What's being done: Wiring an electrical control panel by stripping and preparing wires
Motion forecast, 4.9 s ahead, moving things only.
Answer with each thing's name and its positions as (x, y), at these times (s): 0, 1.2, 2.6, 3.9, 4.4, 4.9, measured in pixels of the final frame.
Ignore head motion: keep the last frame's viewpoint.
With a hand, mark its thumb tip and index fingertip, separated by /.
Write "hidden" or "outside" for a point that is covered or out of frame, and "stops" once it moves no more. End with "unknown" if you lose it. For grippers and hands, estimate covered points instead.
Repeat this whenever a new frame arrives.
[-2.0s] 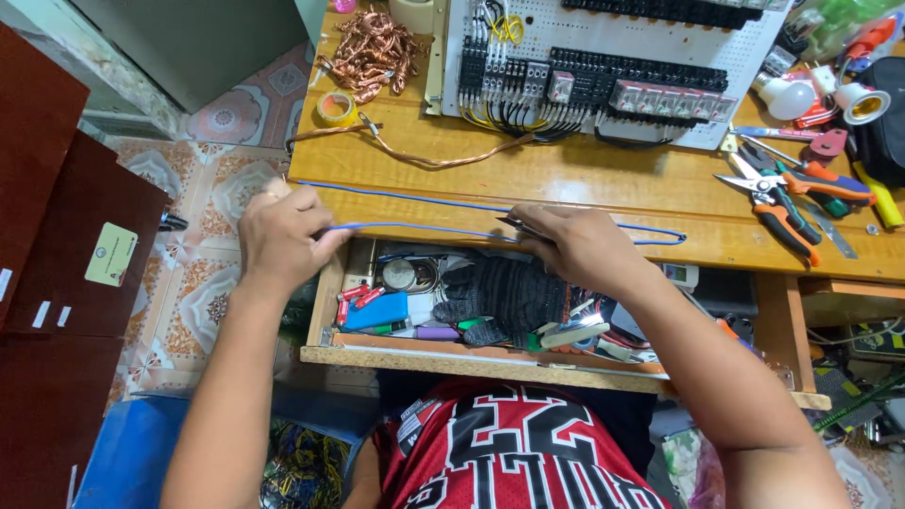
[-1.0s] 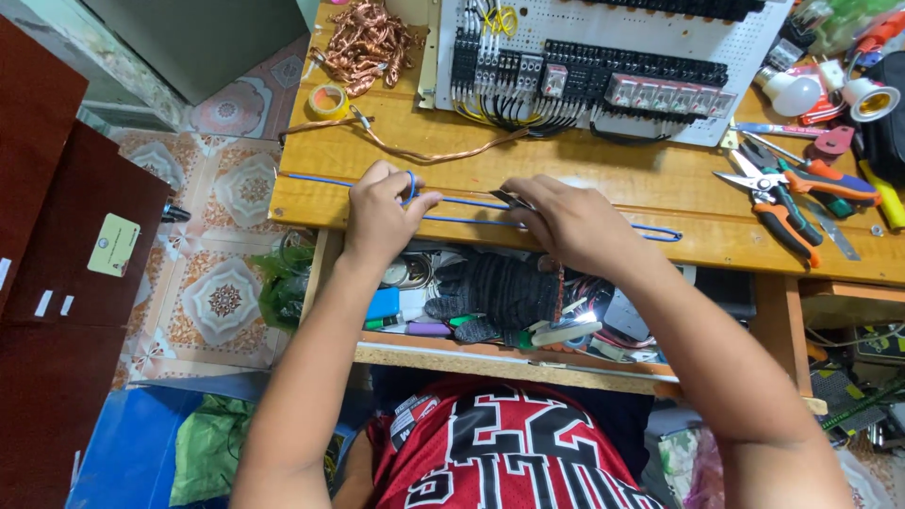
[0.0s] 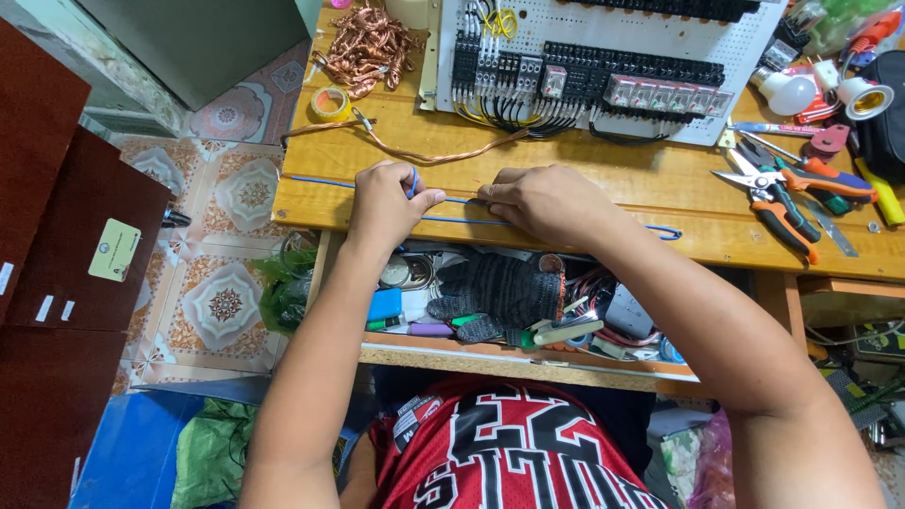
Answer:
blue insulated wire: (464, 221) (468, 220) (471, 221) (480, 221) stops
right hand: (493, 208)/(490, 206) (512, 208)/(502, 208) (532, 209)/(521, 207) (534, 220)/(516, 209) (551, 215)/(533, 207) (537, 217)/(534, 211)

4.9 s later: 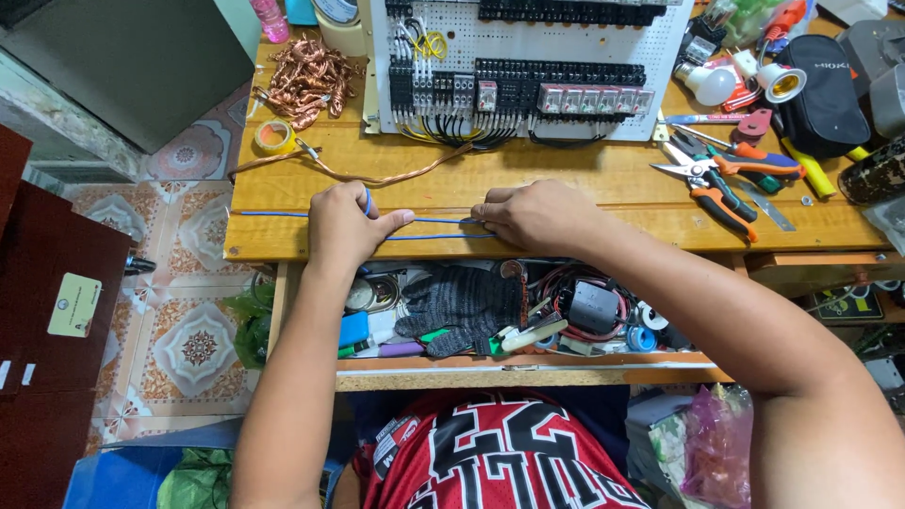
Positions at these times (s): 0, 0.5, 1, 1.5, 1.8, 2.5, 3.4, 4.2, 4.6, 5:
blue insulated wire: (438, 236) (438, 237) (444, 237) (450, 243) (453, 247) (463, 245) (462, 243) (464, 243) (463, 243) (472, 241)
left hand: (405, 221)/(372, 220) (405, 220)/(372, 220) (406, 218)/(376, 218) (424, 255)/(392, 244) (442, 257)/(409, 257) (447, 206)/(439, 197) (453, 216)/(445, 213) stops
right hand: (487, 226)/(485, 220) (493, 225)/(482, 222) (498, 226)/(484, 219) (504, 230)/(482, 221) (501, 230)/(485, 222) (494, 226)/(484, 216) (493, 227)/(486, 223) (507, 225)/(500, 221) (513, 229)/(503, 222) (529, 227)/(516, 220)

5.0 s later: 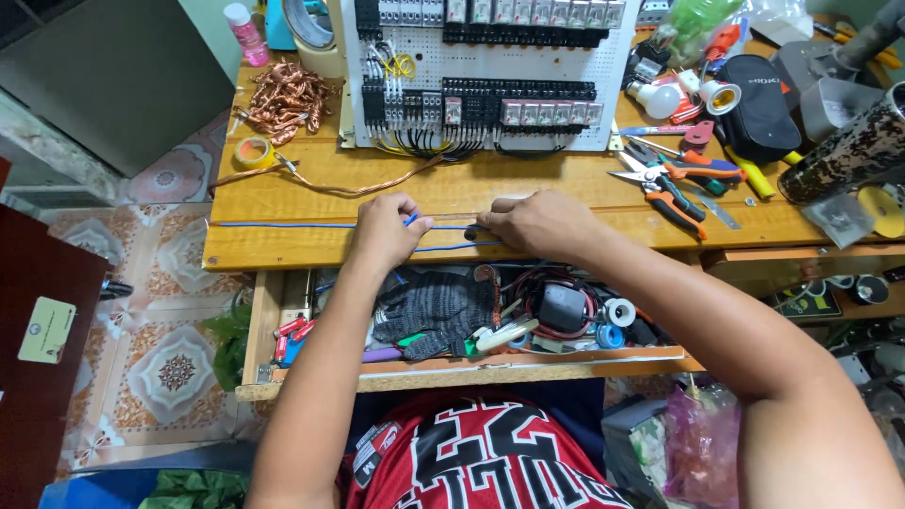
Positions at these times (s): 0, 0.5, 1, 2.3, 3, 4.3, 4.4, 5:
blue insulated wire: (445, 247) (446, 248) (445, 249) (450, 248) (455, 247) (471, 244) stops
right hand: (496, 230)/(484, 225) (493, 230)/(485, 223) (485, 233)/(481, 227) (504, 231)/(486, 221) (526, 230)/(508, 224) (551, 229)/(537, 221) stops

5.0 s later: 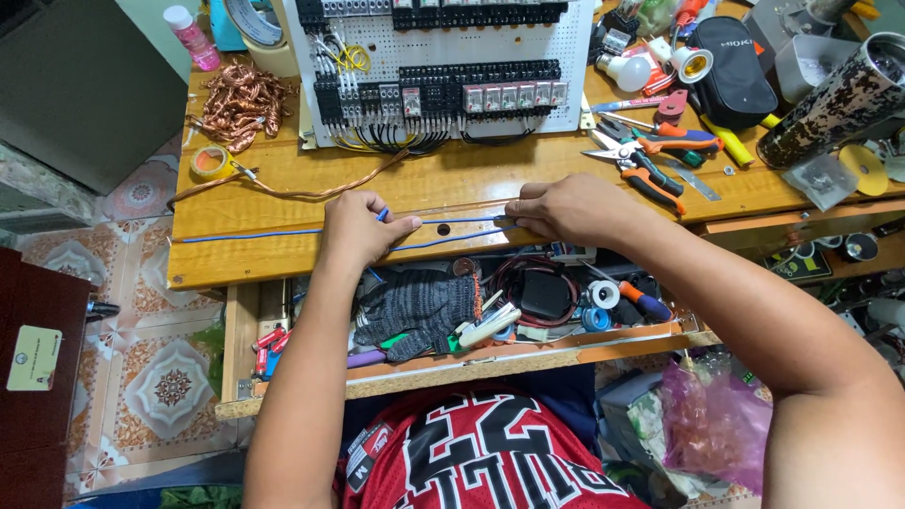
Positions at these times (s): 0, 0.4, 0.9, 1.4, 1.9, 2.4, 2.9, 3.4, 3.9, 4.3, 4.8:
blue insulated wire: (445, 240) (445, 240) (444, 239) (444, 240) (449, 240) (450, 240) (455, 238) (453, 237) (457, 238) (479, 261) (534, 253)
white utility knife: hidden hidden hidden hidden hidden hidden hidden hidden (600, 191) (567, 180) (581, 197)
left hand: (410, 226)/(390, 225) (410, 227)/(390, 226) (408, 225)/(388, 224) (409, 225)/(389, 223) (408, 224)/(389, 223) (407, 225)/(388, 223) (407, 226)/(388, 224) (406, 227)/(389, 226) (406, 222)/(391, 222) (438, 274)/(434, 279) (532, 327)/(529, 324)
right hand: (520, 221)/(509, 215) (520, 222)/(510, 217) (523, 218)/(509, 213) (530, 221)/(518, 214) (534, 216)/(518, 210) (546, 215)/(534, 210) (566, 215)/(553, 211) (576, 213)/(562, 207) (590, 202)/(582, 187) (573, 190)/(554, 161) (565, 234)/(552, 225)

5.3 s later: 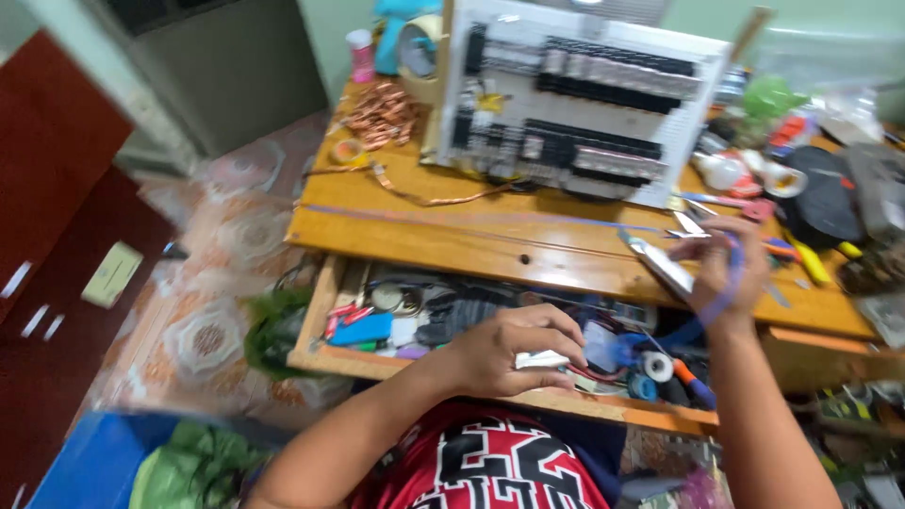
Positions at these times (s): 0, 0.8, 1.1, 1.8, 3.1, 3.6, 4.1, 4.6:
blue insulated wire: (724, 290) (411, 319) (326, 372) (279, 389) (284, 372) (267, 317) (262, 331) (208, 307)
left hand: (569, 382)/(580, 364) (315, 221)/(310, 196) (348, 272)/(328, 246) (277, 254)/(277, 248) (299, 213)/(293, 210) (288, 203)/(292, 192) (299, 212)/(299, 194) (298, 191)/(298, 199)

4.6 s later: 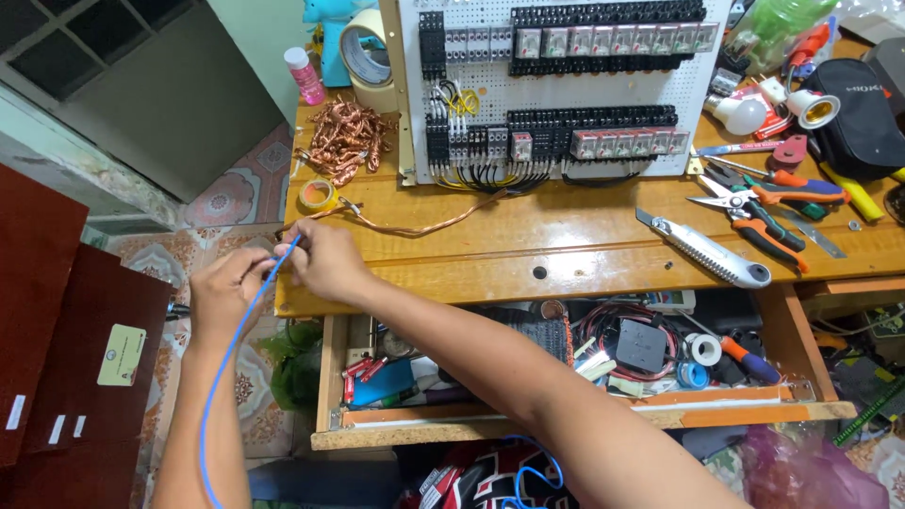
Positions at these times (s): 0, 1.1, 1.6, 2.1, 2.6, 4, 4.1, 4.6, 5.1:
blue insulated wire: (206, 417) (199, 430) (194, 448) (269, 404) (254, 431) (404, 478) (405, 483) (477, 435) (438, 476)
left hand: (271, 257)/(273, 266) (254, 292)/(256, 296) (260, 354)/(275, 369) (368, 344)/(380, 349) (353, 416)/(349, 410) (383, 358)/(396, 357) (387, 360)/(401, 360) (417, 380)/(430, 375) (426, 362)/(425, 369)
right hand: (286, 250)/(283, 247) (273, 294)/(269, 285) (270, 284)/(268, 279) (301, 289)/(288, 284) (310, 289)/(293, 274) (488, 441)/(449, 441) (533, 489)/(493, 493) outside (466, 398)/(444, 354)

